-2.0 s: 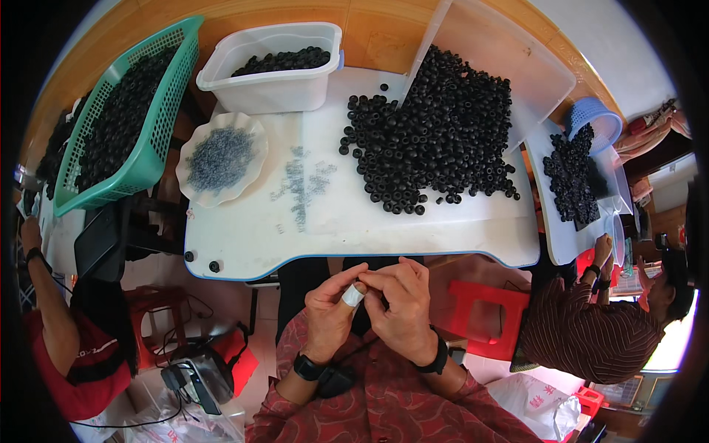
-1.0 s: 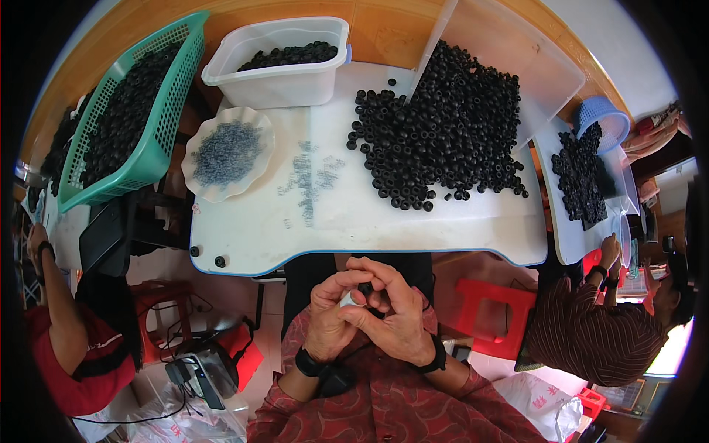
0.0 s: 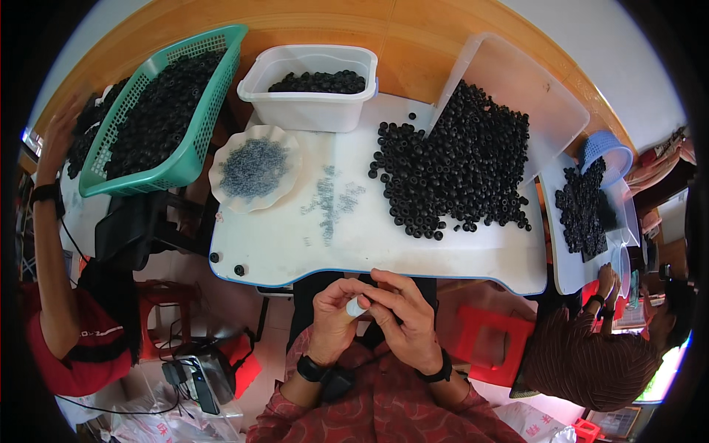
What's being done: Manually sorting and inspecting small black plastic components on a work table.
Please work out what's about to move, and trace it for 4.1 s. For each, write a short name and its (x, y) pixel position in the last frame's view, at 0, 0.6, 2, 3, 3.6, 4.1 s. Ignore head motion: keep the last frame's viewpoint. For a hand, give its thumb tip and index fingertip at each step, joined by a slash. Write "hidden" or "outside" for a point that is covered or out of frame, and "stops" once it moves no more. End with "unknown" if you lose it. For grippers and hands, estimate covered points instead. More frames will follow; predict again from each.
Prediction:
white scalloped dish of small springs: (255, 168) (255, 168) (255, 168) (270, 192) (277, 172) (277, 172)
pinch of small metal springs: hidden hidden hidden hidden (319, 177) (343, 186)
left hand: (365, 301)/(364, 286) (364, 291)/(367, 273) (282, 224)/(272, 199) (270, 243)/(274, 230) (271, 222)/(271, 209) (266, 218)/(266, 205)
right hand: (373, 307)/(369, 289) (378, 289)/(375, 277) (350, 195)/(345, 192) (301, 204)/(289, 170) (320, 185)/(316, 176) (347, 189)/(343, 182)

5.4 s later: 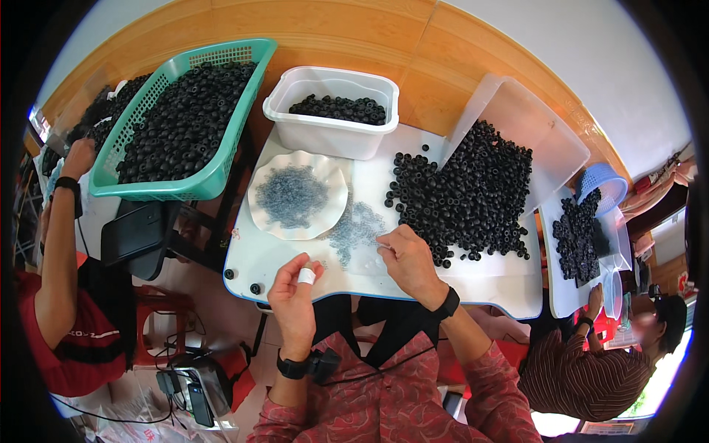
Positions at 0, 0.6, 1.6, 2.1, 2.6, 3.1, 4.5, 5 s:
left hand: (306, 268)/(302, 255) (329, 276)/(332, 265) (333, 278)/(336, 267) (377, 297)/(382, 282) (392, 311)/(401, 303) (397, 306)/(402, 303) (400, 305)/(402, 297) (394, 307)/(397, 298)
right hand: (385, 247)/(382, 241) (402, 201)/(399, 198) (405, 182)/(403, 178) (393, 294)/(389, 277) (406, 309)/(405, 290) (413, 307)/(414, 290) (430, 292)/(435, 285) (441, 272)/(448, 265)

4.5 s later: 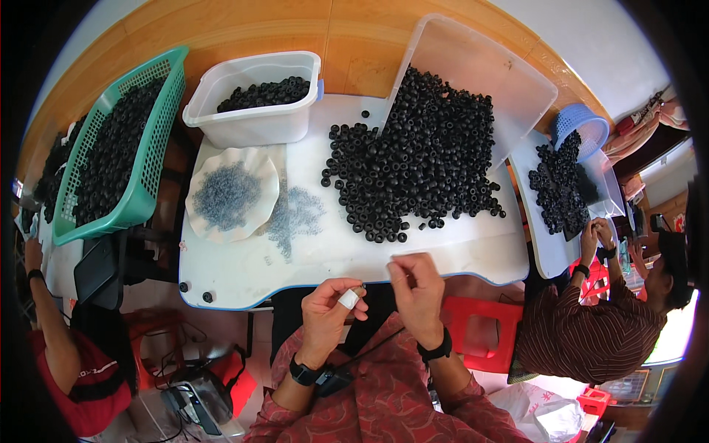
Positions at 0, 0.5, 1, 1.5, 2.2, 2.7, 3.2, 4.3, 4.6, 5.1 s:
round black plastic shell: hidden (402, 241) (364, 281) (358, 290) (351, 286) (358, 285) (360, 282) (353, 297) stops
left hand: (356, 291)/(357, 281) (349, 293)/(351, 283) (346, 288)/(350, 278) (346, 293)/(350, 283) (338, 294)/(342, 284) (339, 291)/(343, 282) (341, 292)/(345, 283) (340, 300)/(346, 294) (338, 301)/(342, 294) (339, 305)/(341, 295)
right hand: (387, 271)/(392, 263) (401, 246)/(407, 237) (369, 286)/(374, 267) (364, 295)/(363, 277) (361, 292)/(354, 274) (364, 292)/(353, 275) (365, 287)/(357, 272) (362, 299)/(357, 285) (358, 306)/(353, 290) (357, 305)/(351, 292)

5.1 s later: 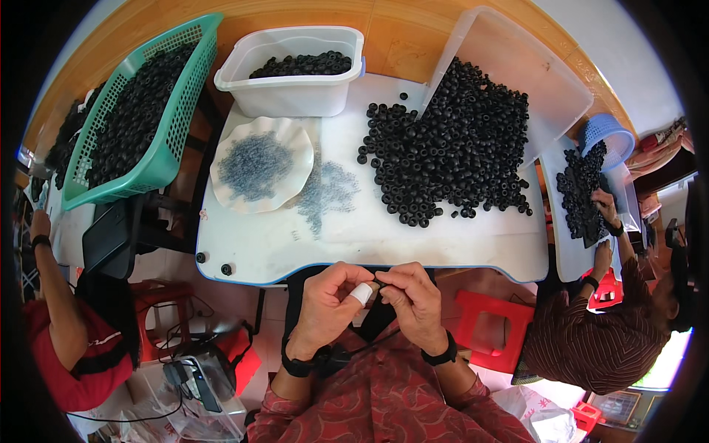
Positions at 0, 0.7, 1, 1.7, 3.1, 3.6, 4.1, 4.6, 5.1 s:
round black plastic shell: (378, 284) (377, 275) (377, 271) (385, 273) (366, 267) (373, 273) (374, 276) stops
left hand: (367, 287)/(369, 277) (371, 277)/(371, 266) (370, 274)/(370, 257) (376, 281)/(379, 261) (355, 274)/(362, 258) (362, 277)/(371, 259) (365, 280)/(373, 261) (362, 280)/(373, 264) (370, 282)/(378, 267)
right hand: (385, 289)/(381, 275) (381, 287)/(374, 270) (385, 278)/(378, 268) (392, 277)/(389, 266) (392, 283)/(392, 272) (382, 283)/(383, 268) (383, 283)/(383, 272) (386, 281)/(386, 273) (401, 266)/(403, 264)

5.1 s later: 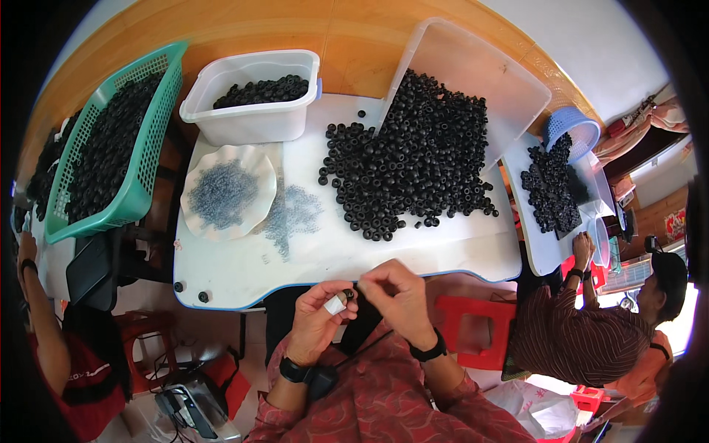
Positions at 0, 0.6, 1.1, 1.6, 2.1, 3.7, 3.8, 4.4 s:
small black plastic plunger: (418, 225) (417, 225) (387, 254) (362, 280) (355, 288) (352, 291) stops
right hand: (370, 280)/(371, 277) (421, 231)/(420, 221) (394, 255)/(388, 248) (374, 282)/(365, 270) (363, 291)/(359, 281) (359, 297)/(358, 285) stops

